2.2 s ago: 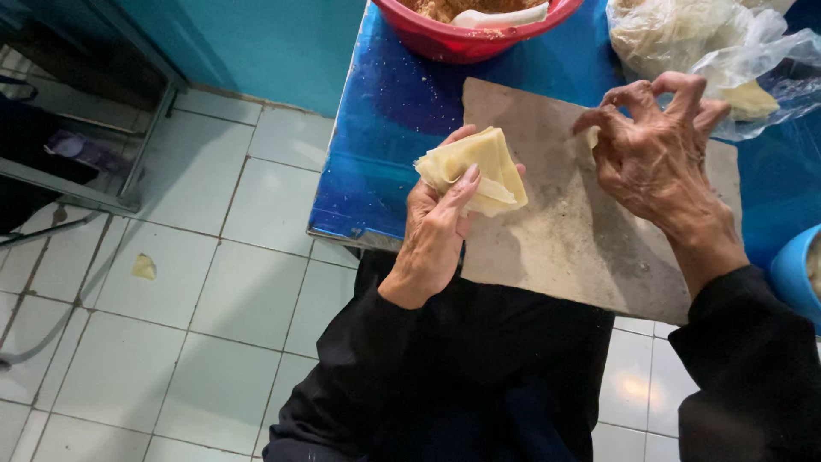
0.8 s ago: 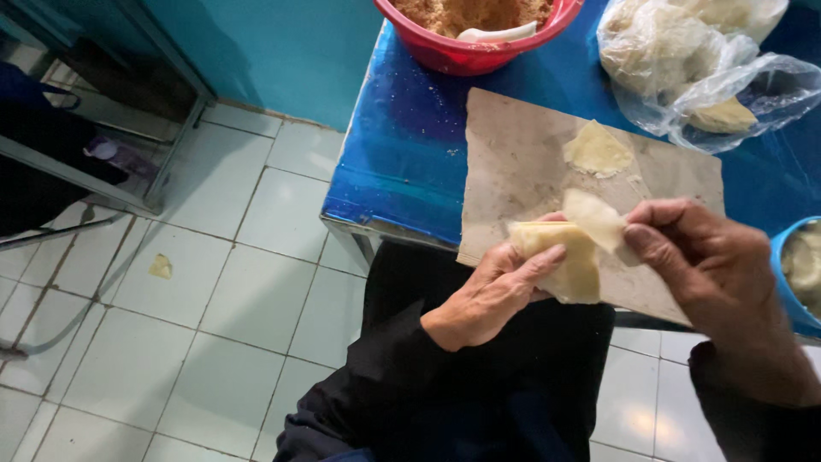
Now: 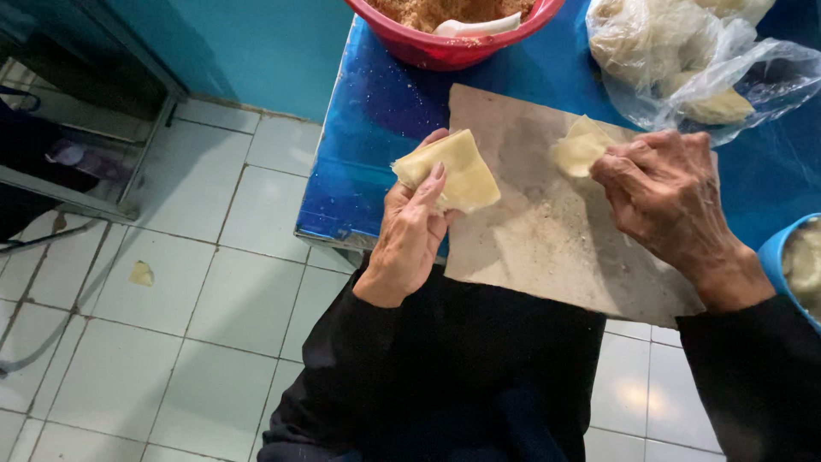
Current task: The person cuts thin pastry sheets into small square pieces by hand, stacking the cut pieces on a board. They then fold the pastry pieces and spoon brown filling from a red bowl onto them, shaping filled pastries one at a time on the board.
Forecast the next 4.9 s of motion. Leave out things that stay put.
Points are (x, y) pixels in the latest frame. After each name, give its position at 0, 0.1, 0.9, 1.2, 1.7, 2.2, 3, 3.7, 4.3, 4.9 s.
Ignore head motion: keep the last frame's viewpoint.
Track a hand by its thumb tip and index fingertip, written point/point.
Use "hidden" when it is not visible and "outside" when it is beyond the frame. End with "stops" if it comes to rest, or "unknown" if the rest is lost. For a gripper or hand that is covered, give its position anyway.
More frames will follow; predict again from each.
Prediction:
stack of folded pastry sheets: (454, 171) (455, 172) (461, 173) (465, 173) (466, 174) (488, 173) (487, 170) (480, 174) stops
folded pastry piece: hidden hidden hidden hidden hidden hidden (511, 157) (608, 144) (623, 117) (592, 157)
left hand: (437, 168)/(446, 135) (439, 168)/(448, 135) (449, 169)/(456, 132) (452, 170)/(460, 131) (455, 169)/(459, 130) (472, 180)/(487, 135) (485, 170)/(494, 132) (464, 171)/(475, 137) stops
right hand: (604, 182)/(599, 177) (607, 186)/(602, 177) (602, 147)/(607, 145) (606, 150)/(610, 145) (603, 135)/(609, 134) (576, 172)/(573, 156) (539, 165)/(525, 164) (627, 144)/(634, 136) (658, 130)/(663, 125) (601, 195)/(606, 179)

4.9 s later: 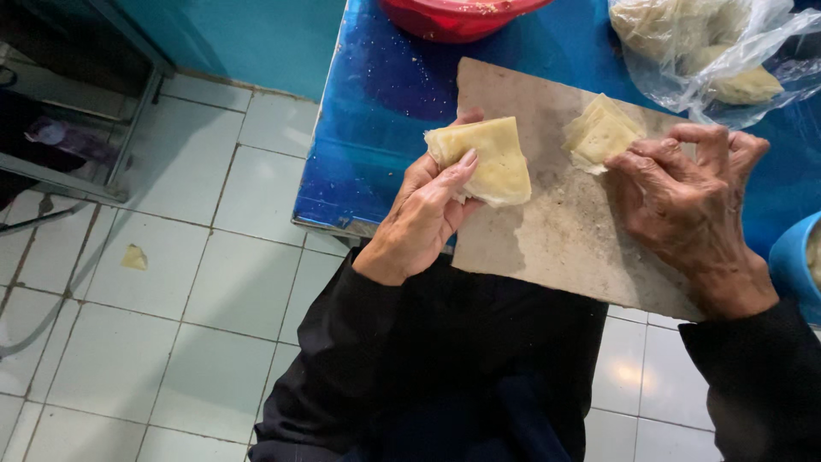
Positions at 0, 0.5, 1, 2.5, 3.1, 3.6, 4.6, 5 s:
folded pastry piece: hidden hidden (511, 164) (653, 85) (604, 151) (598, 159) stops
left hand: (470, 153)/(480, 115) (477, 172)/(492, 119) (487, 172)/(501, 118) (495, 163)/(500, 113) (484, 166)/(481, 117) (476, 165)/(475, 117) stops
right hand: (611, 179)/(618, 162) (619, 172)/(615, 152) (518, 164)/(523, 151) (695, 81)/(679, 73) (614, 190)/(617, 175) (615, 154)/(621, 143) stops

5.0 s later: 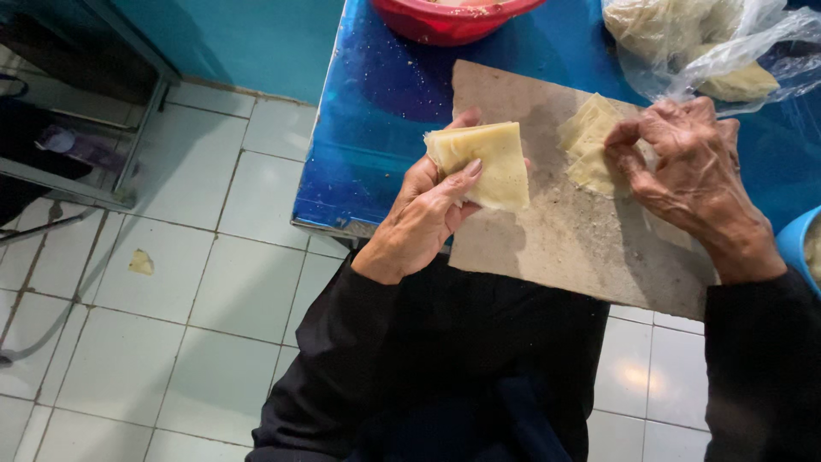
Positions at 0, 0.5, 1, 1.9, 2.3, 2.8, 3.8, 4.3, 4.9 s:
stack of folded pastry sheets: (486, 163) (494, 162) (494, 150) (493, 160) (491, 163) (487, 162) (490, 164) (490, 165) (506, 184)
folded pastry piece: hidden hidden (511, 174) (671, 104) (604, 156) (607, 165) (606, 168) (604, 168) (611, 163)
left hand: (477, 163)/(475, 114) (485, 159)/(488, 115) (490, 176)/(490, 110) (478, 171)/(481, 115) (478, 175)/(478, 119) (473, 175)/(474, 117) (477, 176)/(476, 117) (478, 176)/(478, 117) (472, 156)/(505, 133)
right hand: (618, 150)/(623, 147) (628, 138)/(625, 115) (513, 172)/(515, 150) (689, 111)/(688, 103) (619, 186)/(622, 176) (616, 204)/(617, 185) (623, 158)/(624, 151) (626, 156)/(630, 151) (533, 233)/(548, 200)

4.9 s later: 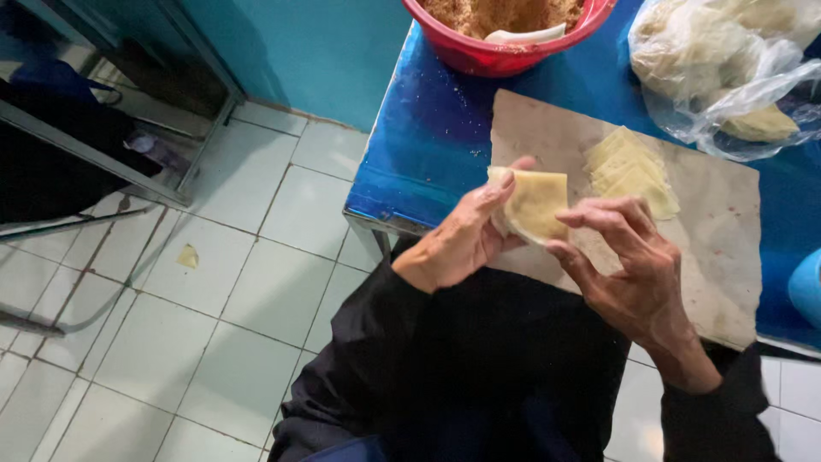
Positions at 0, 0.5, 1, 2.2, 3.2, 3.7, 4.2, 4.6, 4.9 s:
stack of folded pastry sheets: (534, 203) (593, 313) (578, 341) (523, 350) (502, 356) (502, 357) (493, 353) (494, 356) (507, 357)
folded pastry piece: hidden hidden (607, 378) (660, 193) (634, 217) stops
left hand: (504, 174)/(535, 159) (568, 299)/(590, 271) (574, 369)/(579, 309) (518, 343)/(532, 312) (497, 351)/(509, 323) (498, 351)/(509, 324) (491, 350)/(502, 322) (489, 351)/(501, 322) (500, 352)/(514, 321)
right hand: (556, 249)/(572, 218) (594, 356)/(611, 342) (605, 368)/(609, 357) (684, 189)/(681, 177) (637, 200)/(640, 196) (639, 199)/(648, 196) (646, 197)/(654, 195) (644, 211)/(647, 190) (613, 231)/(629, 218)

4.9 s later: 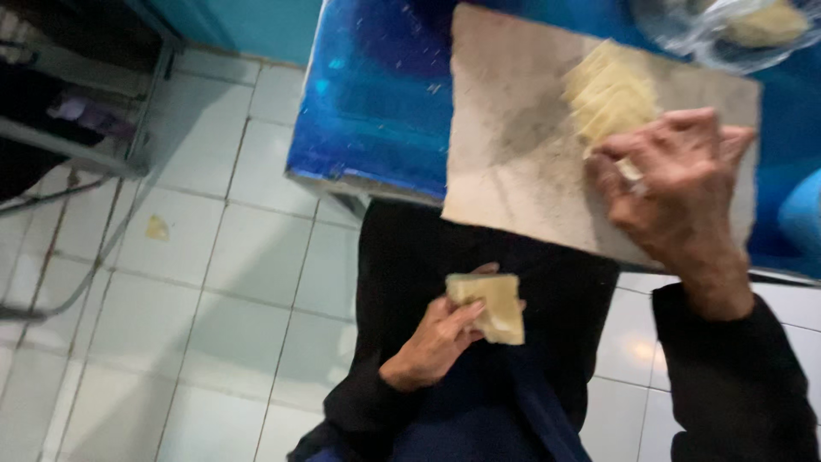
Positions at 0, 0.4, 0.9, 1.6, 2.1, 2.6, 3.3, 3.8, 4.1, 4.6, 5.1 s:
stack of folded pastry sheets: (490, 304) (516, 303) (520, 321) (493, 311) (491, 311) (484, 309) (494, 307) (536, 314) (535, 317) (534, 320) (534, 324)
folded pastry piece: hidden hidden (579, 311) (611, 153) (608, 163) (608, 164) (620, 152) stops
left hand: (483, 301)/(497, 267) (504, 295)/(527, 270) (516, 323)/(529, 283) (484, 314)/(501, 273) (481, 318)/(498, 274) (479, 311)/(490, 274) (487, 314)/(500, 268) (527, 337)/(543, 279) (530, 340)/(543, 283) (535, 334)/(554, 310) (542, 337)/(553, 328)
right hand: (597, 165)/(614, 149) (526, 329)/(536, 304) (609, 308)/(594, 297) (624, 164)/(632, 158) (618, 189)/(631, 163) (623, 166)/(640, 155) (665, 146)/(676, 128) (539, 336)/(551, 318) (548, 341)/(552, 327) (552, 344)/(562, 330) (544, 352)/(556, 322)

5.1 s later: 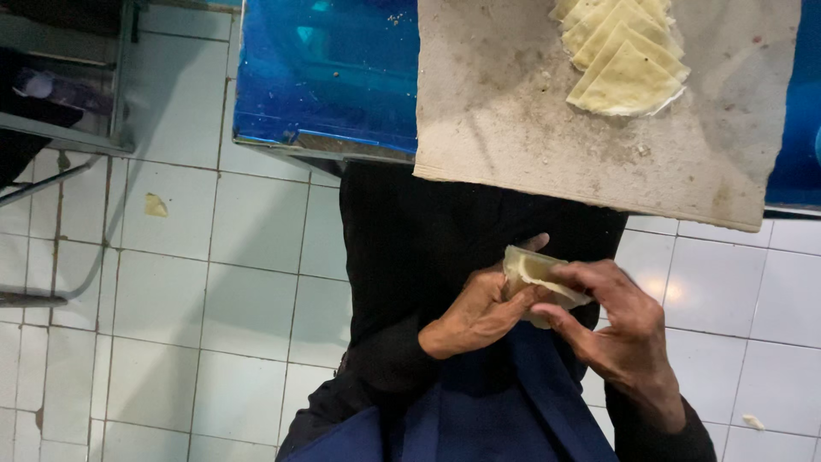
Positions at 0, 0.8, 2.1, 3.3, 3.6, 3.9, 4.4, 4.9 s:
stack of folded pastry sheets: (536, 278) (509, 275) (541, 264) (539, 271) (527, 280) (516, 278) (571, 271) (593, 193)
folded pastry piece: (559, 291) (640, 52) (632, 100) stops
folded pastry piece: hidden hidden hidden (558, 294) (564, 294) (707, 141) (683, 183) (667, 156)
left hand: (544, 291)/(557, 281) (509, 271)/(516, 233) (537, 291)/(550, 226) (537, 289)/(560, 259) (526, 282)/(547, 257) (504, 276)/(520, 240) (538, 276)/(589, 231) (580, 186)/(618, 152)
right hand: (545, 308)/(557, 276) (661, 79)/(676, 69) (547, 295)/(557, 270) (561, 291)/(565, 276) (583, 283)/(580, 274) (742, 151)/(749, 134) (736, 122)/(712, 107) (670, 114)/(673, 85)

